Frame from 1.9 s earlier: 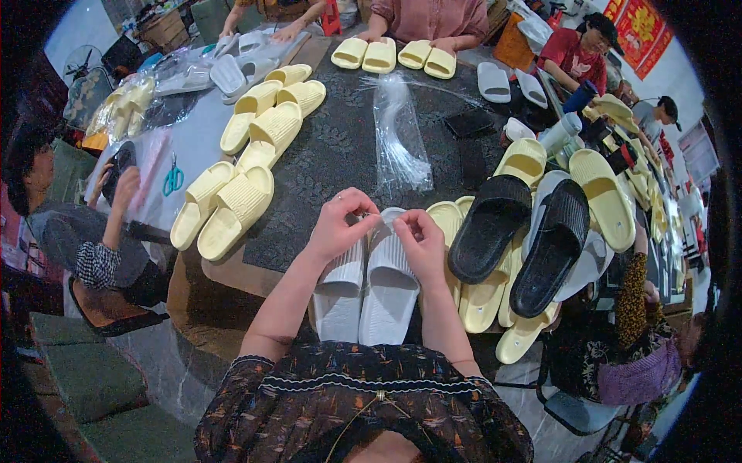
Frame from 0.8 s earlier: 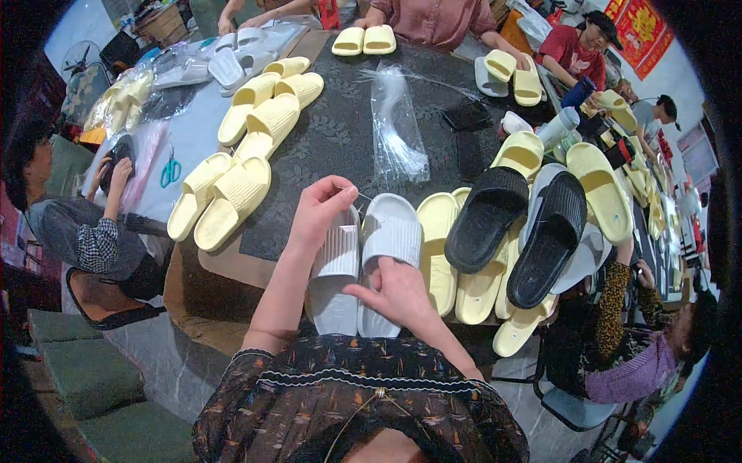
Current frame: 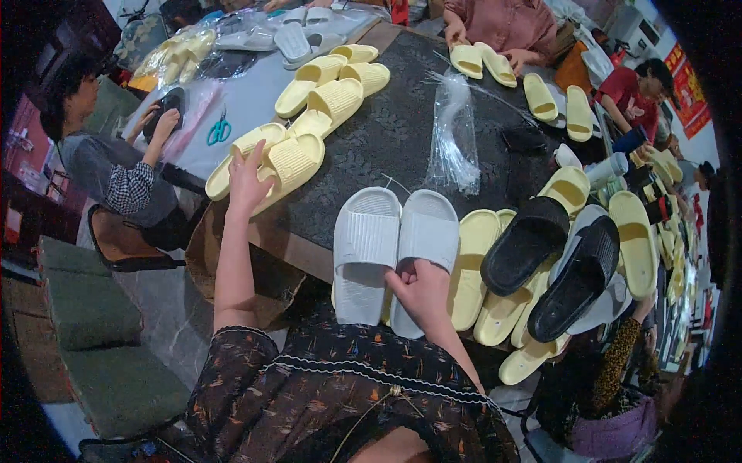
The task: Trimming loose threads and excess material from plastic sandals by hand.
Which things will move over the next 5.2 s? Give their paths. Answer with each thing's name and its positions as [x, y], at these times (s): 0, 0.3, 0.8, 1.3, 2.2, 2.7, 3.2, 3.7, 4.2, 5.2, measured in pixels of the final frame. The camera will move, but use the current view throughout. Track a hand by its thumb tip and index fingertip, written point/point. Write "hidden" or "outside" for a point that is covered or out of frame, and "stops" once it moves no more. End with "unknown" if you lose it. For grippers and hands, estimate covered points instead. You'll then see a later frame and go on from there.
pair of light grey sandals: [395, 257] [394, 259] [398, 240] [570, 235] [647, 240] [651, 253] stops
pair of pale yellow sandals: [267, 166] [265, 170] [290, 184] [384, 239] [400, 256] [396, 249] [400, 258] [399, 258] [403, 257] [396, 266]
left hand: [267, 176]/[261, 141] [262, 167]/[259, 153] [272, 184]/[272, 168] [354, 231]/[356, 215] [373, 249]/[384, 238] [370, 241]/[373, 229] [404, 298]/[409, 254] [406, 313]/[417, 276] [404, 210]/[407, 190] [419, 206]/[419, 202]
right hand: [387, 275]/[406, 276] [389, 279]/[407, 281] [399, 276]/[414, 266] [571, 272]/[583, 272] [647, 238]/[648, 254] [516, 258]/[533, 242] [427, 256]/[442, 238] [437, 214]/[450, 206] [430, 219]/[433, 217] [432, 219]/[435, 219]

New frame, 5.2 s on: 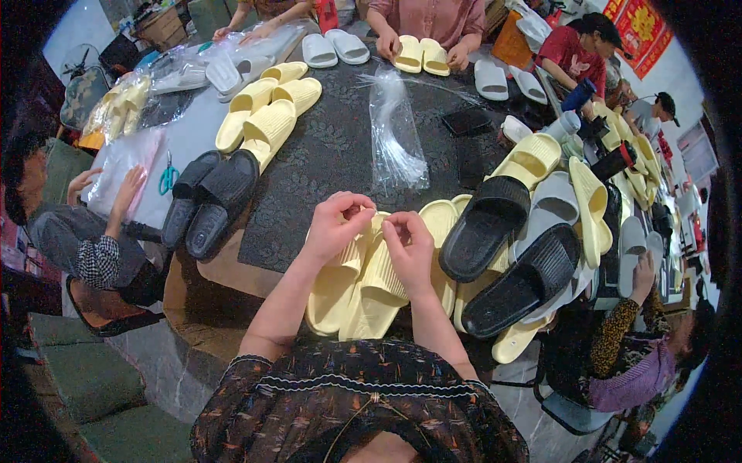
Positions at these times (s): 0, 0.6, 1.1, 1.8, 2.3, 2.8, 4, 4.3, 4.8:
left hand: [371, 213]/[369, 209] [376, 223]/[373, 219] [373, 218]/[374, 215] [375, 225]/[375, 222] [371, 214]/[371, 211] [368, 210]/[368, 208] [362, 205]/[362, 203] [363, 199]/[364, 198] [359, 198]/[360, 196]
right hand: [387, 223]/[390, 222] [387, 225]/[389, 225] [387, 225]/[389, 224] [382, 226]/[386, 226] [396, 229]/[407, 224] [583, 387]/[560, 405] [593, 311]/[563, 348] [375, 219]/[391, 205] [377, 211]/[380, 209]

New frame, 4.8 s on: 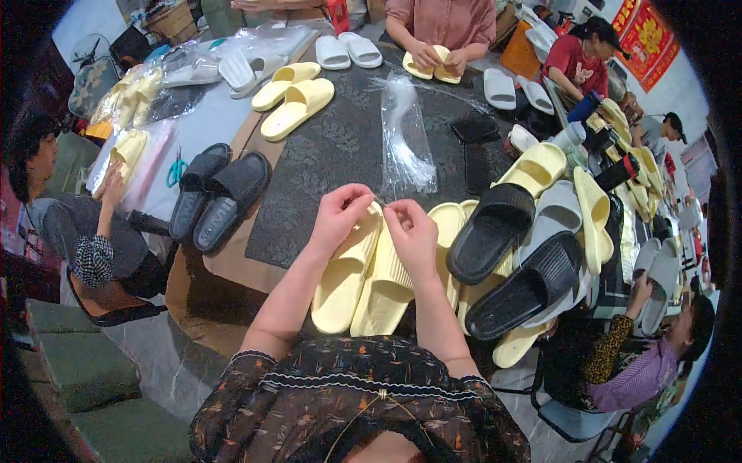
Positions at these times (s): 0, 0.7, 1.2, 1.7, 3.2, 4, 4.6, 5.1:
left hand: [370, 199]/[371, 197] [375, 206]/[374, 205] [378, 211]/[378, 207] [374, 207]/[374, 205] [378, 211]/[376, 209] [384, 215]/[382, 212] [383, 214]/[381, 212] [378, 208]/[375, 206]

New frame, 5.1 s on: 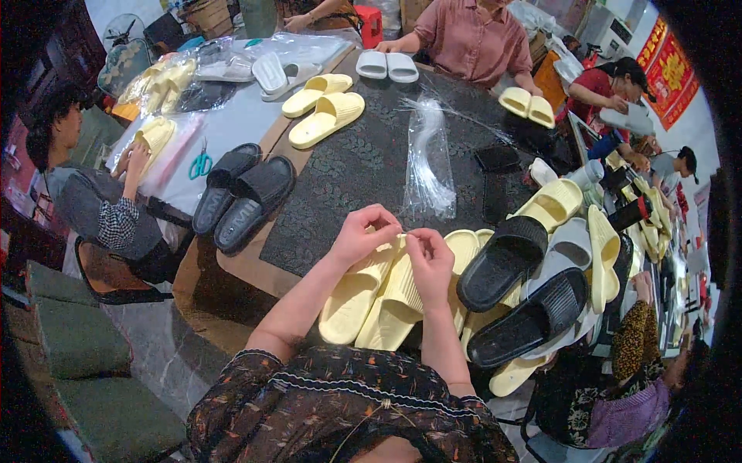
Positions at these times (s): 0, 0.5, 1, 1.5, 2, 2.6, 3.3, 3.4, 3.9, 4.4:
right hand: [410, 238]/[411, 236] [413, 235]/[413, 234] [410, 238]/[411, 236] [411, 239]/[412, 237] [408, 240]/[410, 237] [412, 237]/[413, 236] [410, 237]/[411, 235] [411, 240]/[415, 236] outside unknown

